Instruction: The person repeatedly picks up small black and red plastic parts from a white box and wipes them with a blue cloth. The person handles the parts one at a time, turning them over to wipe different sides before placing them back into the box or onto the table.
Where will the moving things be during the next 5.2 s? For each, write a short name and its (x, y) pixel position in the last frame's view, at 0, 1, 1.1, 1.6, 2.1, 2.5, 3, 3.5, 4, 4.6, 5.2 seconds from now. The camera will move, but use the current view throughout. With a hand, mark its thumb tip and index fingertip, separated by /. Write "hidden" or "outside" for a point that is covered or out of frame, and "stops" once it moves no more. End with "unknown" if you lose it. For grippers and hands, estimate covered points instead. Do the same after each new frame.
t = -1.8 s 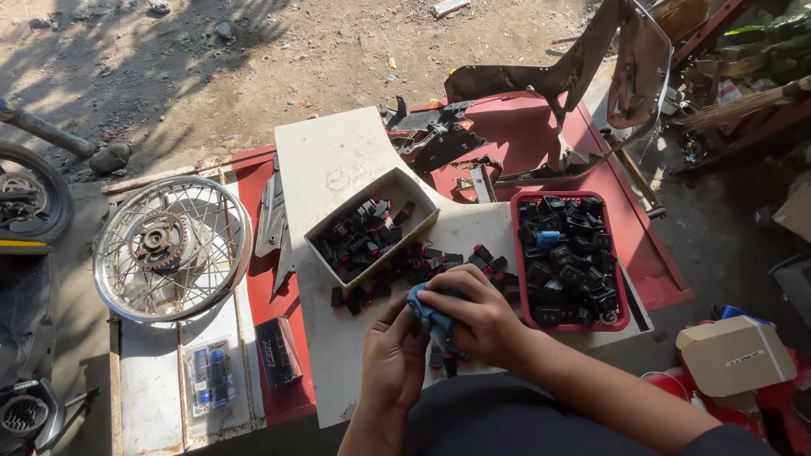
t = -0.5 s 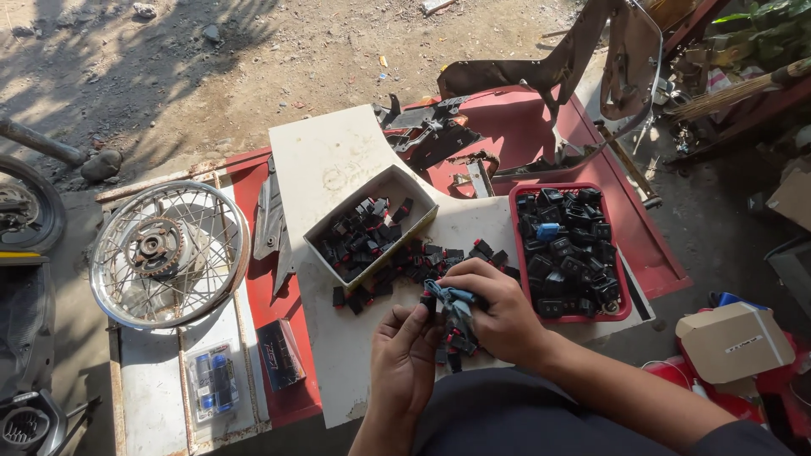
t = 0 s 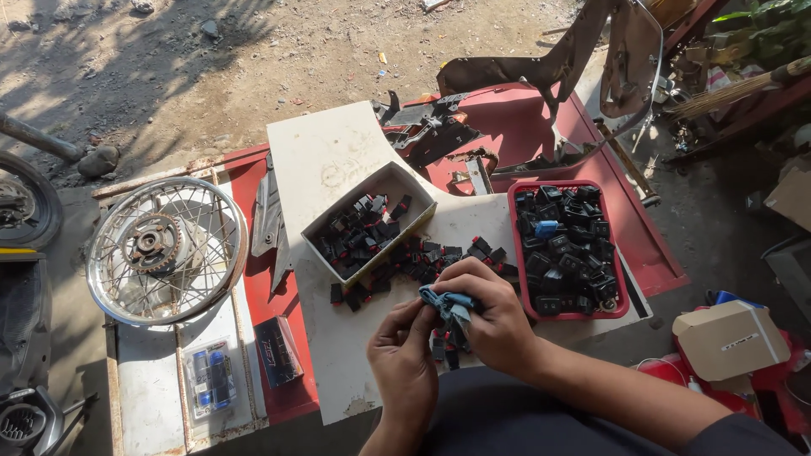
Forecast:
blue cloth: (451, 309) (438, 310) (455, 307) (449, 295) (419, 293) (411, 254) (451, 259) (463, 273) (451, 285) (471, 274) (452, 279)
small black and red plastic part: (424, 308) (411, 288) (407, 289) (398, 290) (395, 295) hidden hidden hidden hidden hidden hidden
small black and red plastic part: hidden hidden hidden hidden hidden hidden hidden (430, 285) (432, 291) (429, 289) (405, 287)
left hand: (428, 314)/(431, 300) (407, 300)/(402, 277) (397, 299)/(394, 275) (403, 300)/(393, 276) (403, 309)/(397, 301) (360, 260)/(347, 250) (437, 286)/(435, 273) (418, 290)/(418, 283) (434, 300)/(432, 282) (425, 302)/(421, 284) (410, 301)/(402, 285)
right hand: (454, 308)/(432, 293) (455, 318)/(423, 295) (474, 310)/(436, 293) (473, 309)/(436, 274) (432, 299)/(407, 276) (416, 249)/(405, 239) (445, 260)/(448, 250) (469, 281)/(459, 261) (467, 294)/(444, 280) (476, 268)/(463, 264) (464, 291)/(438, 264)

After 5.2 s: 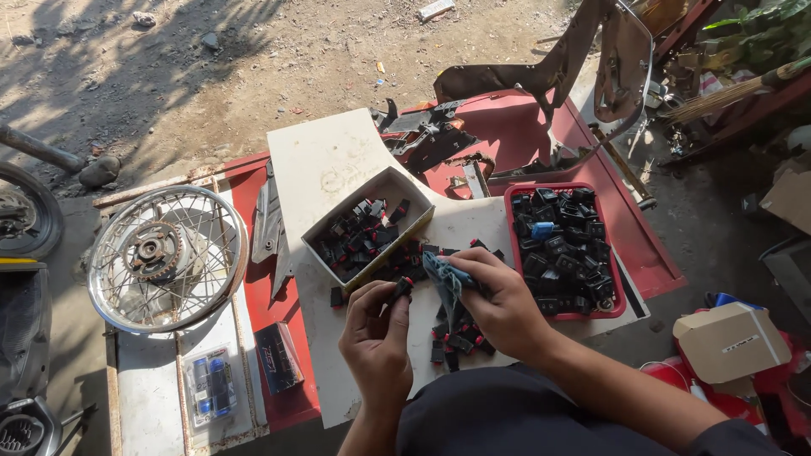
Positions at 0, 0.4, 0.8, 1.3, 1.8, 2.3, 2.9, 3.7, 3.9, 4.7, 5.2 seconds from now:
blue cloth: (447, 281) (440, 281) (428, 299) (420, 301) (426, 306) (423, 320) (411, 294) (401, 256) (431, 256) (443, 298) (463, 273)
left hand: (406, 304)/(398, 288) (408, 307)/(377, 286) (409, 304)/(405, 286) (389, 300)/(395, 285) (408, 301)/(417, 285) (380, 299)/(391, 293) (387, 295)/(410, 282) (384, 262)/(388, 258) (418, 289)/(404, 273) (424, 302)/(422, 290) (425, 298)/(419, 280)
right hand: (459, 293)/(434, 266) (457, 294)/(431, 264) (447, 311)/(417, 286) (429, 327)/(407, 296) (445, 317)/(416, 284) (445, 334)/(410, 305) (427, 304)/(400, 274) (405, 267)/(392, 256) (437, 261)/(424, 252) (452, 305)/(433, 278) (461, 278)/(450, 248)

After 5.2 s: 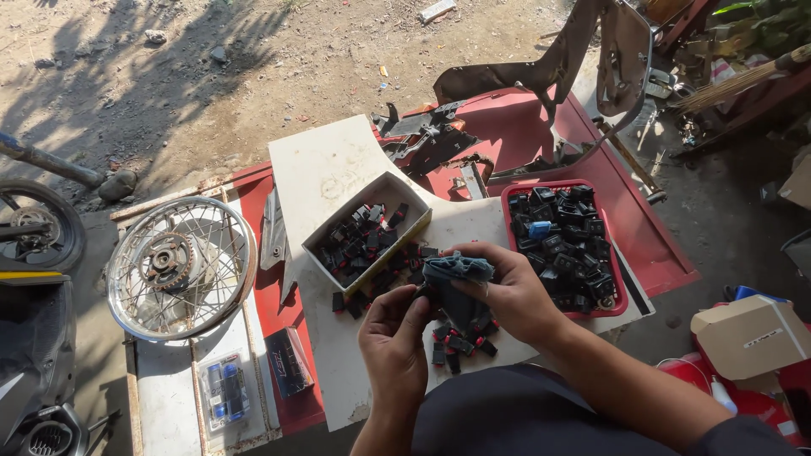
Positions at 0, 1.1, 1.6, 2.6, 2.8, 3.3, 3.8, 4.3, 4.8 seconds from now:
blue cloth: (457, 280) (427, 300) (445, 301) (422, 304) (439, 277) (425, 305) (448, 278) (418, 319) (442, 261)
small black and red plastic part: (424, 295) (400, 294) (404, 308) (396, 309) (399, 299) (400, 303) (401, 308) (407, 310) (412, 312)
left hand: (420, 306)/(415, 288) (392, 305)/(393, 287) (389, 308)/(393, 289) (388, 315)/(401, 285) (405, 321)/(396, 286) (412, 332)/(397, 300) (396, 329)/(391, 309) (385, 313)/(393, 304) (395, 309)/(404, 310)
right hand: (455, 285)/(444, 256) (430, 342)/(413, 312) (464, 317)/(429, 300) (427, 325)/(404, 308) (447, 295)/(423, 278) (433, 321)/(406, 309) (457, 294)/(429, 276) (426, 343)/(400, 326) (454, 273)/(428, 269)

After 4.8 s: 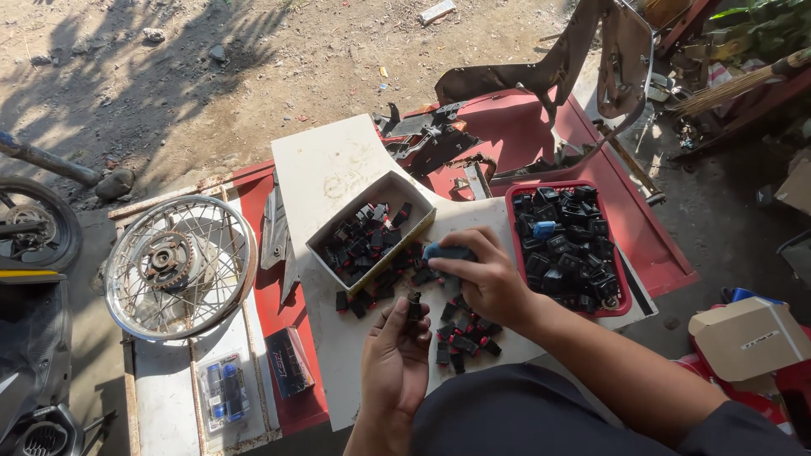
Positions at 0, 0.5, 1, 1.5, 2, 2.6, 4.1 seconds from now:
blue cloth: (446, 257) (408, 251) (454, 269) (461, 289) (439, 304) (442, 290) (461, 280)
small black and red plastic part: hidden hidden hidden (418, 286) (419, 290) (421, 290) (426, 307)
left hand: (397, 305)/(407, 306) (375, 244)/(374, 238) (423, 279)/(420, 274) (405, 279)/(408, 271) (403, 291)/(403, 278) (409, 298)/(418, 274) (419, 323)/(416, 300)
right hand: (459, 269)/(432, 265) (419, 248)/(396, 231) (460, 265)/(446, 249) (481, 294)/(452, 273) (456, 317)/(427, 292) (452, 305)/(430, 282) (476, 287)/(450, 270)

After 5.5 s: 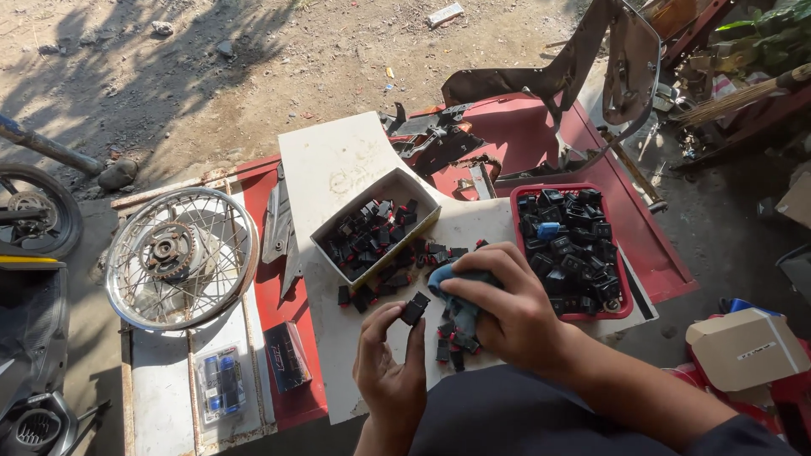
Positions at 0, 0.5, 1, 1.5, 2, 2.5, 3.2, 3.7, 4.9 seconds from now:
blue cloth: (457, 294) (441, 306) (461, 304) (444, 321) (462, 304) (442, 293) (459, 240) (476, 276) (440, 294)
small black and red plastic part: (414, 309) (416, 317) (431, 313) (416, 315) (427, 324) (405, 295) hidden hidden hidden
left hand: (424, 327)/(398, 308) (426, 332)/(398, 312) (436, 333)/(428, 321) (427, 329)/(409, 305) (434, 340)/(434, 339) (410, 304)/(397, 297) (435, 270)/(434, 265) (445, 288)/(436, 278) (411, 291)/(428, 276)
right hand: (471, 304)/(446, 283) (452, 315)/(427, 295) (448, 310)/(443, 290) (451, 329)/(424, 303) (473, 304)/(439, 286) (465, 301)/(425, 286) (457, 235)/(456, 226) (486, 282)/(469, 258) (448, 303)/(426, 285)

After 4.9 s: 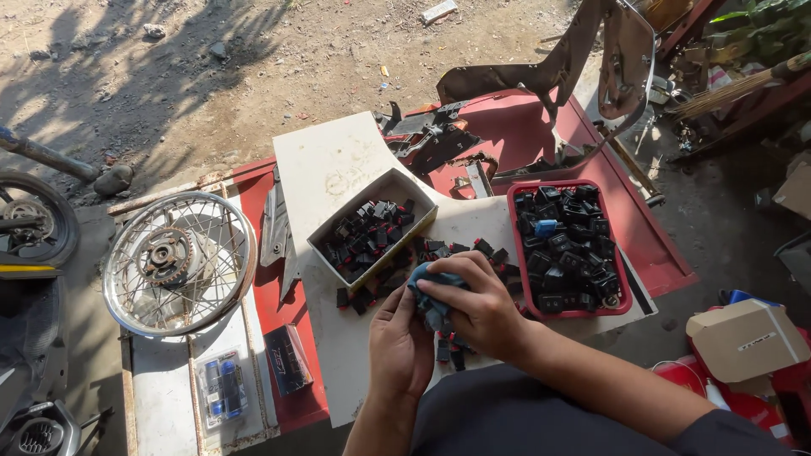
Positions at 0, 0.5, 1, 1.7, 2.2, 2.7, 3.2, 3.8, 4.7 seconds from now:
blue cloth: (432, 295) (455, 283) (443, 282) (431, 315) (446, 309) (441, 305) (452, 294) (447, 309) (390, 299)
small black and red plastic part: hidden (411, 291) (419, 299) (420, 302) (421, 305) (421, 312) (422, 309) (399, 298) (364, 282)
left hand: (404, 292)/(421, 277) (398, 297)/(403, 277) (405, 302)/(413, 284) (423, 313)/(426, 286) (415, 317)/(410, 283) (417, 321)/(414, 302) (408, 318)/(411, 294) (419, 317)/(428, 294) (363, 284)/(362, 278)
right hand: (441, 304)/(419, 286) (470, 291)/(445, 282) (456, 295)/(429, 279) (442, 322)/(418, 305) (451, 320)/(429, 301) (453, 318)/(428, 300) (463, 304)/(437, 284) (452, 323)/(431, 305) (403, 299)/(381, 279)

